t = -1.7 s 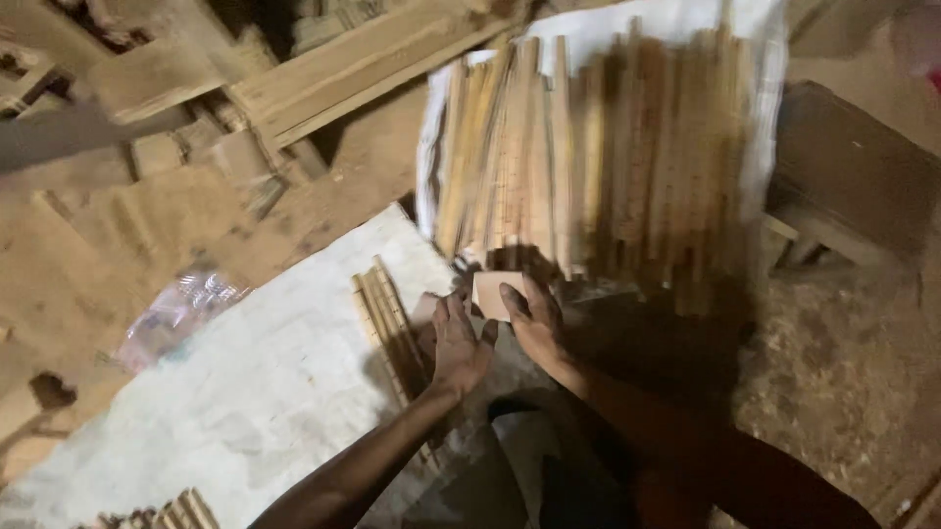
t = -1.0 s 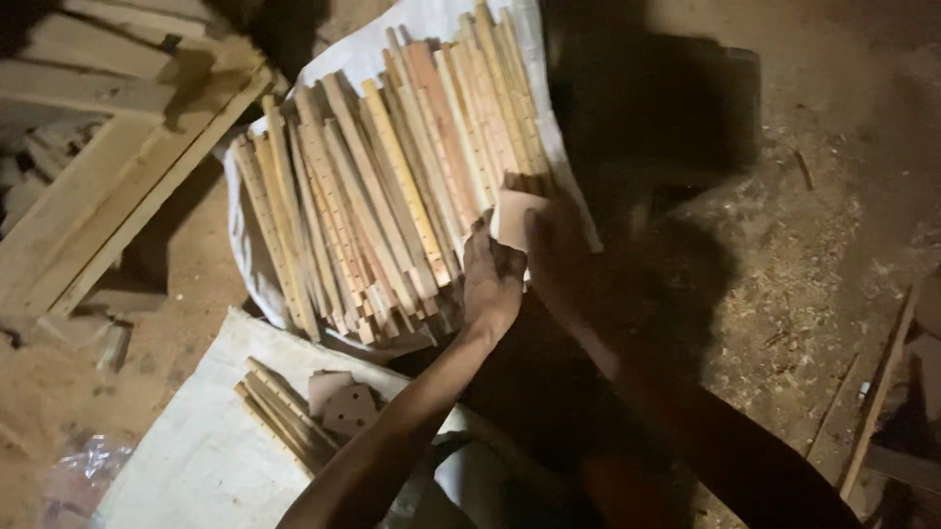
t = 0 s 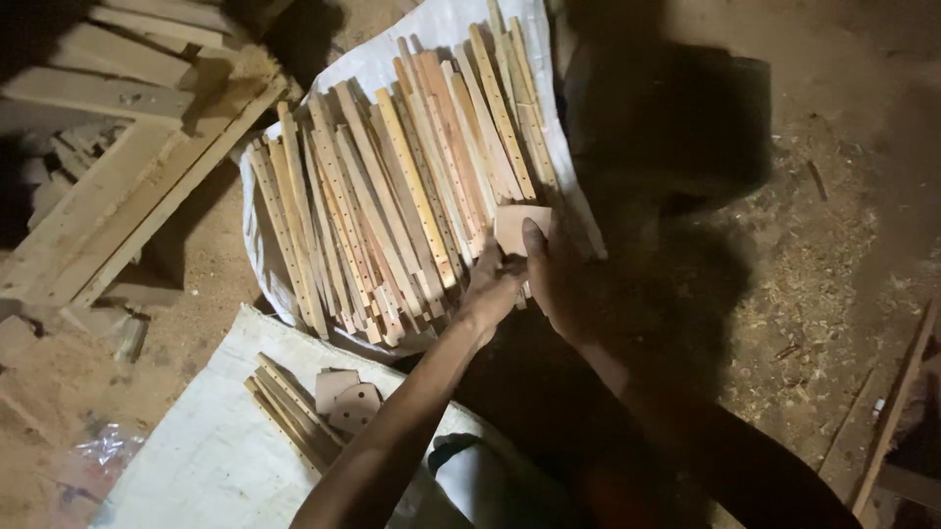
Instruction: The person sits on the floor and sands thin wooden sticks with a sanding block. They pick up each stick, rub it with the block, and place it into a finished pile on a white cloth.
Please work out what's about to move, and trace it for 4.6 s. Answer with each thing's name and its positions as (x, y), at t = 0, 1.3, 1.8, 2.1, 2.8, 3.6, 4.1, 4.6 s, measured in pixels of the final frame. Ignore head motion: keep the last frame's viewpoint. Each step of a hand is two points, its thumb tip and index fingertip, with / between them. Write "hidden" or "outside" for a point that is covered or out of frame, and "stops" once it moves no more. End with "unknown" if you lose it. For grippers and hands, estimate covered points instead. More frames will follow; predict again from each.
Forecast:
tan sandpaper sanding block: (522, 229) (387, 447) (359, 436) (298, 452) outside outside outside outside
yellow wooden stick with holes: (510, 140) (331, 412) (310, 421) (251, 442) outside outside outside outside
small bunch of wooden sticks: (497, 165) (307, 443) (284, 479) stops
left hand: (533, 263)/(495, 226) (385, 487)/(362, 462) (366, 479)/(349, 447) (306, 506)/(288, 463) outside outside outside outside
right hand: (518, 218)/(537, 198) (381, 444)/(394, 411) (355, 438)/(360, 413) (295, 464)/(304, 442) outside outside outside outside

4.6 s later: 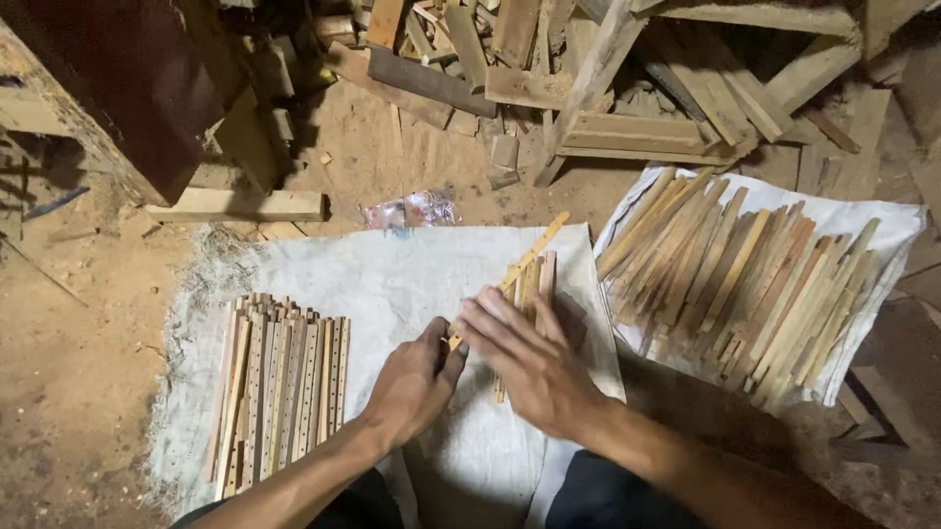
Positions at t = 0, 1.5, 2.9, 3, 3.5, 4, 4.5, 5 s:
tan sandpaper sanding block: (493, 323) (553, 246) (491, 315) (553, 242) (578, 231) (520, 274) (493, 308) (540, 244)
left hand: (461, 348)/(456, 343) (474, 362)/(468, 365) (466, 362)/(458, 334) (469, 362)/(465, 355) (475, 359)/(469, 360) (466, 358)/(464, 351) (470, 360)/(467, 340) (469, 358)/(468, 359)
right hand: (494, 328)/(471, 295) (534, 287)/(515, 249) (518, 323)/(476, 295) (552, 266)/(524, 232) (575, 260)/(540, 226) (541, 291)/(531, 262) (506, 338)/(472, 304) (540, 284)/(508, 256)

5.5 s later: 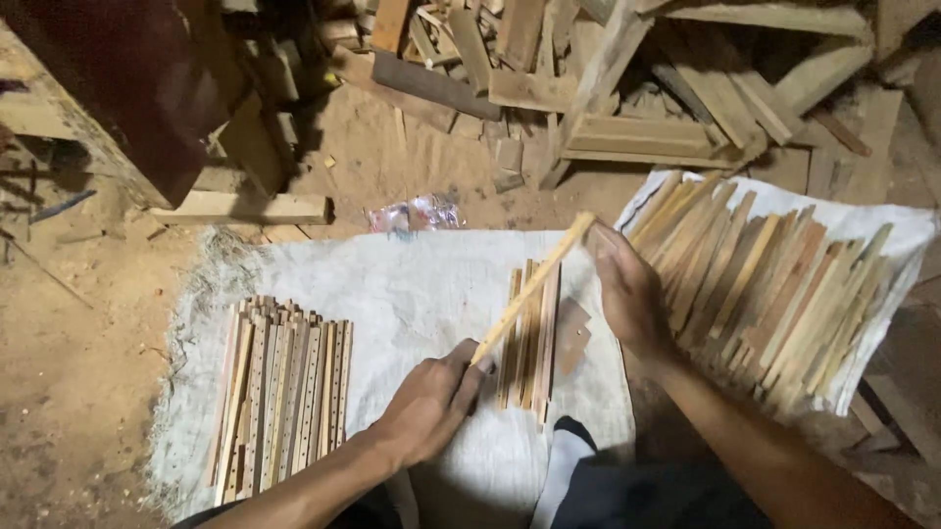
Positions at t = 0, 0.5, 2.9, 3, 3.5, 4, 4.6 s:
tan sandpaper sanding block: (606, 242) (512, 317) (626, 230) (563, 269) (518, 315) (552, 272) (590, 240)
yellow wooden stick with holes: (531, 288) (496, 302) (542, 293) (536, 294) (550, 278) (538, 283) (539, 288)
left hand: (484, 365)/(486, 382) (509, 383)/(509, 379) (486, 351)/(481, 372) (491, 354)/(486, 361) (492, 354)/(499, 339) (495, 349)/(489, 353) (493, 359)/(490, 350)
right hand: (596, 259)/(587, 221) (517, 338)/(495, 315) (616, 252)/(590, 217) (578, 291)/(547, 256) (541, 323)/(500, 298) (570, 301)/(527, 271) (592, 275)/(562, 235)

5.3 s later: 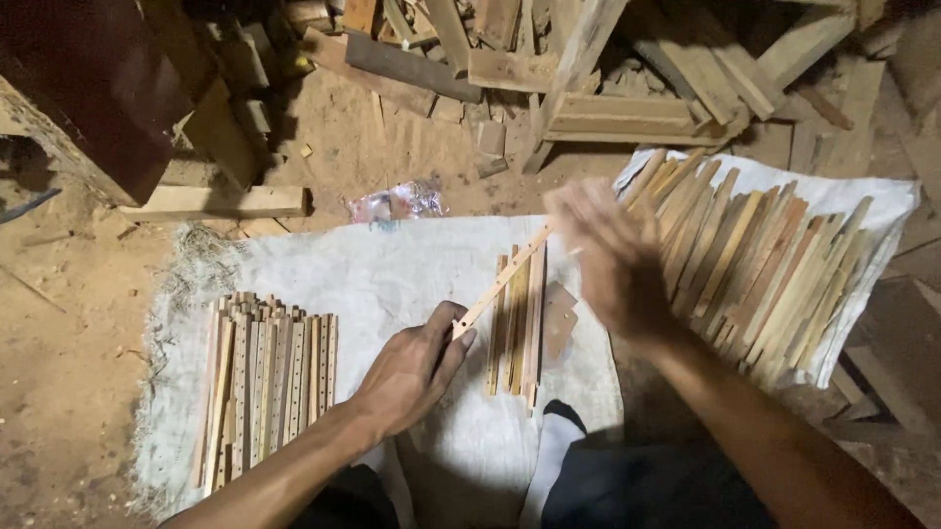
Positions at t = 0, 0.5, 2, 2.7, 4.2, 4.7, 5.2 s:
tan sandpaper sanding block: (579, 210) (569, 214) (457, 181) (257, 364) (565, 298) (570, 304) (547, 188)
yellow wooden stick with holes: (515, 266) (509, 261) (415, 247) (253, 413) hidden hidden hidden
pale pinkish wooden stick with holes: hidden hidden hidden hidden (565, 314) (568, 314) (553, 192)
left hand: (467, 336)/(464, 326) (470, 341)/(466, 338) (386, 317)/(384, 302) (251, 459)/(245, 451) (557, 341)/(547, 327) (565, 344)/(560, 330) (549, 260)/(533, 252)
right hand: (574, 245)/(544, 209) (563, 247)/(533, 214) (474, 177)/(468, 166) (262, 354)/(266, 349) (576, 291)/(579, 296) (577, 298)/(581, 306) (559, 184)/(560, 178)

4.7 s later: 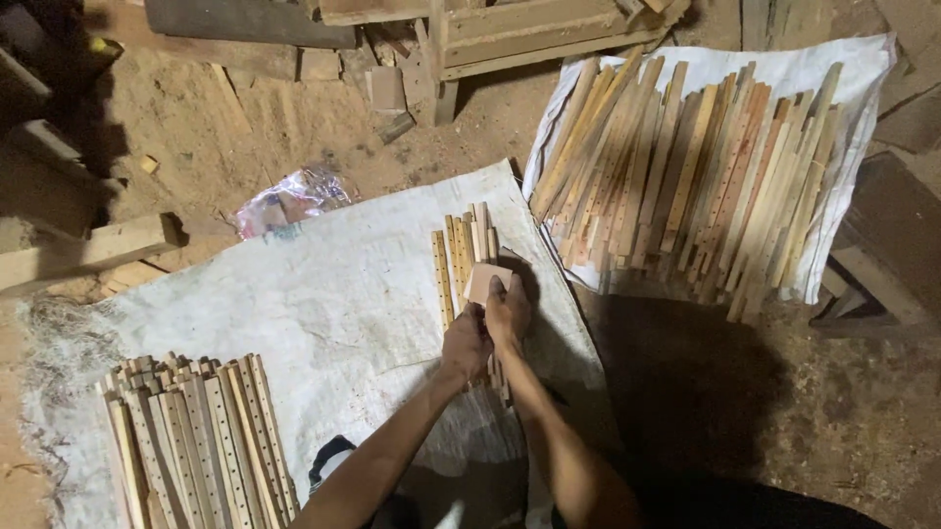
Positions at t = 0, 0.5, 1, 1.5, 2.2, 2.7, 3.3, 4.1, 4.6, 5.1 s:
tan sandpaper sanding block: (490, 285) (367, 210) (249, 342) (322, 332) (296, 407) (334, 286) (296, 397) (302, 394) (335, 361) (363, 270)
pale pinkish wooden stick with holes: (487, 301) (380, 210) (245, 330) (309, 350) (330, 330) (321, 332) (335, 324) (343, 333) (353, 333) (335, 345)
left hand: (492, 336)/(483, 321) (401, 307)/(384, 292) (268, 420)/(301, 409) (295, 475)/(322, 465) (288, 475)/(304, 441) (292, 454)/(306, 455) (299, 451)/(314, 442) (311, 453)/(306, 430) (315, 443)/(321, 441) (304, 451)/(306, 438)
right hand: (494, 279)/(504, 282) (373, 208)/(386, 185) (270, 366)/(271, 347) (379, 348)/(274, 349) (364, 412)/(259, 414) (354, 343)/(292, 313) (357, 400)/(272, 391) (353, 402)/(273, 397) (374, 370)/(293, 365) (397, 314)/(320, 294)

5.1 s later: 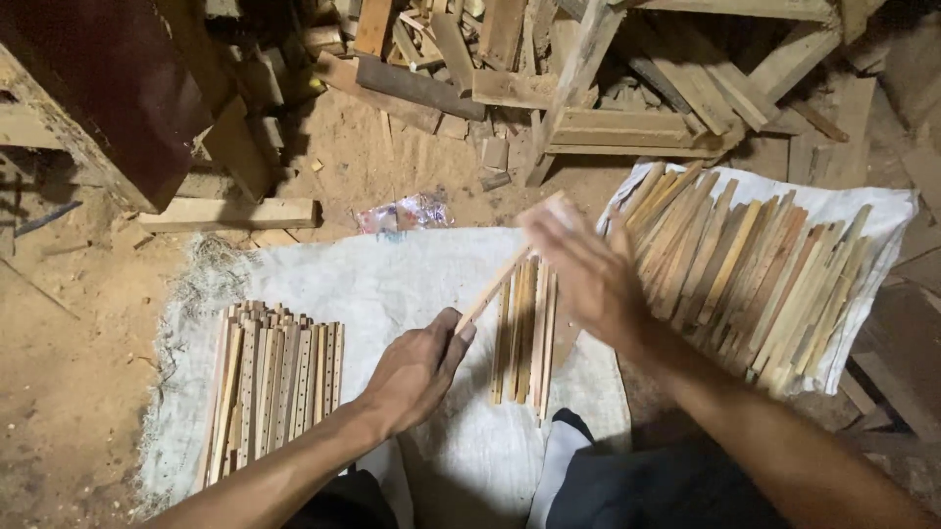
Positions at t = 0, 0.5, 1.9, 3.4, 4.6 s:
tan sandpaper sanding block: (551, 223) (540, 227) (496, 350) (538, 299) (510, 336)
pale pinkish wooden stick with holes: (506, 273) (516, 264) (527, 326) (500, 345) (486, 384)
left hand: (467, 333)/(460, 335) (478, 335)/(470, 326) (469, 426)/(457, 400) (461, 431)/(453, 420) (457, 443)/(470, 453)
right hand: (557, 260)/(523, 229) (553, 263)/(514, 236) (518, 381)/(465, 351) (541, 333)/(510, 297) (514, 373)/(485, 337)

